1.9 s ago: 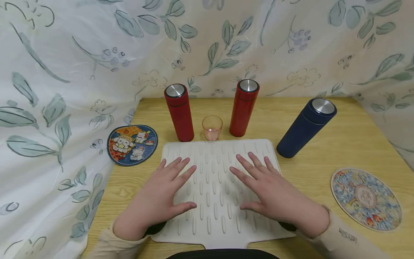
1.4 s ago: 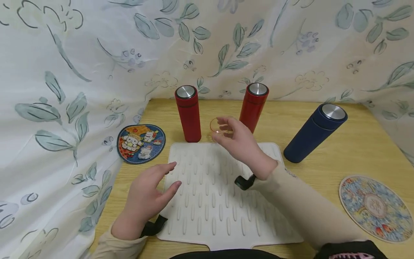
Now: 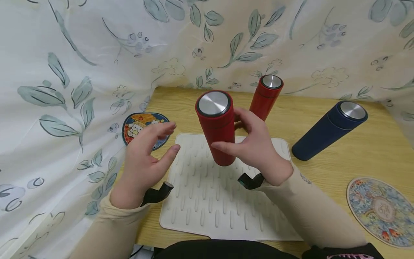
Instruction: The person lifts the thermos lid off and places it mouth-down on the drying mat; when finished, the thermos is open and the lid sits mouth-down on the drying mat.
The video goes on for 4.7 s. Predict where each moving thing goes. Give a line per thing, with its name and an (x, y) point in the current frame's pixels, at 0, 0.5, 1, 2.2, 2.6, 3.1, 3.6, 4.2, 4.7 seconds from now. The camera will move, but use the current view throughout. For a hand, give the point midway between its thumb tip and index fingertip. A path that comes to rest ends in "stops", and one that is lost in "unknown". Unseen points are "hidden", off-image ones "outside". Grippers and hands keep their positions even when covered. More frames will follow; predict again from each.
matte red thermos body: (221, 138) (235, 167) (233, 175) (231, 175) (234, 171) (233, 171) (231, 173) (231, 169) (228, 172)
red thermos lid with steel top: (215, 109) (216, 155) (211, 170) (207, 169) (211, 166) (210, 164) (207, 167) (208, 165) (204, 167)
left hand: (179, 135) (207, 161) (210, 170) (211, 166) (209, 173) (211, 167) (209, 167) (203, 170) (205, 164)
right hand: (219, 127) (228, 165) (224, 176) (224, 176) (226, 173) (225, 173) (223, 174) (224, 170) (221, 173)

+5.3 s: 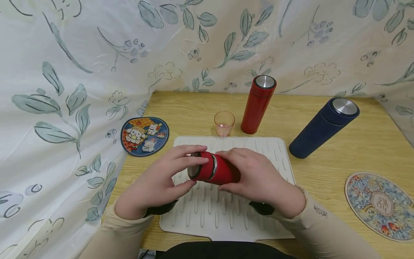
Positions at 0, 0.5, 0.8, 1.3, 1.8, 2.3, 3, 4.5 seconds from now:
matte red thermos body: (227, 170) (223, 166) (225, 160) (205, 118) (199, 111) (196, 111) stops
red thermos lid with steel top: (201, 166) (186, 156) (174, 156) (177, 158) (180, 161) (181, 163) (182, 166) (177, 170)
left hand: (202, 173) (191, 155) (178, 155) (183, 158) (189, 161) (191, 163) (192, 165) (185, 169)
right hand: (220, 173) (220, 170) (223, 150) (211, 105) (204, 100) (201, 99) (198, 101) (261, 100)

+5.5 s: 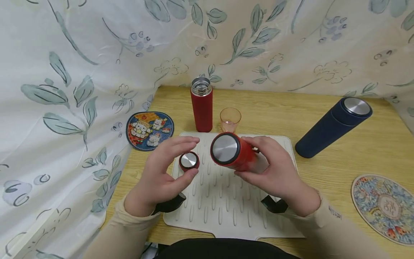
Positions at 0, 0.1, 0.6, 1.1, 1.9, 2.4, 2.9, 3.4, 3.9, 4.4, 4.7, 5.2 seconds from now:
glossy red thermos body: (246, 157) (243, 162) (238, 172) (236, 176) (236, 169) stops
red thermos lid with steel top: (227, 150) (221, 155) (211, 170) (209, 173) (211, 168) (218, 166) (212, 169) (213, 168) (214, 165) (213, 166) stops
left hand: (198, 159) (202, 164) (214, 175) (213, 174) (215, 172) (220, 174) (216, 170) (214, 169) (213, 172) (212, 168) (213, 174) (211, 168)
right hand: (241, 158) (238, 163) (231, 175) (230, 178) (232, 172) (237, 170) stops

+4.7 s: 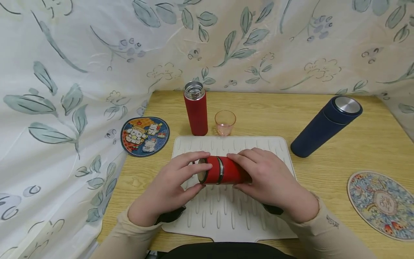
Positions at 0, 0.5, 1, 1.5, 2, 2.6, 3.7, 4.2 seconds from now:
glossy red thermos body: (235, 170) (233, 171) (248, 154) (282, 114) (278, 111) (272, 111) stops
red thermos lid with steel top: (208, 170) (206, 170) (198, 167) (214, 170) (226, 175) (231, 176) (231, 177) (228, 180)
left hand: (209, 178) (206, 172) (198, 164) (216, 171) (230, 178) (235, 177) (232, 177) (209, 177)
right hand: (233, 173) (233, 173) (251, 156) (289, 105) (285, 102) (278, 103) (295, 133) (344, 135)

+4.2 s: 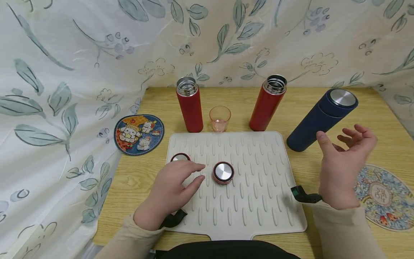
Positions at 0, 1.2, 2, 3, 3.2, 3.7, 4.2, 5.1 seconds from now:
blue thermos body: (313, 127) (302, 134) (248, 175) (243, 175) (243, 175) (240, 176) (238, 175) (235, 175)
blue thermos lid with steel top: (340, 102) (324, 107) (219, 160) (215, 171) (213, 170) (209, 170) (208, 173) (206, 174)
left hand: (205, 174) (196, 170) (215, 171) (218, 180) (215, 177) (213, 171) (213, 174) (209, 173)
right hand: (339, 128) (311, 128) (243, 171) (241, 175) (241, 175) (240, 176) stops

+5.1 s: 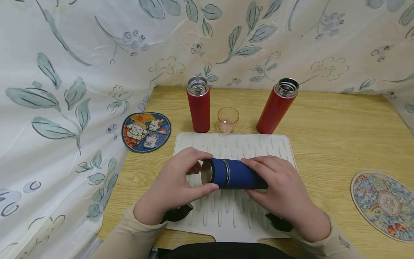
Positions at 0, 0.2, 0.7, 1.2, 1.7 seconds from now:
blue thermos body: (247, 175) (248, 174) (248, 174) (253, 166) (317, 144)
blue thermos lid with steel top: (214, 173) (214, 170) (215, 171) (210, 164) (208, 178)
left hand: (216, 172) (216, 172) (218, 175) (212, 166) (213, 181)
right hand: (245, 176) (246, 176) (246, 176) (260, 169) (320, 142)

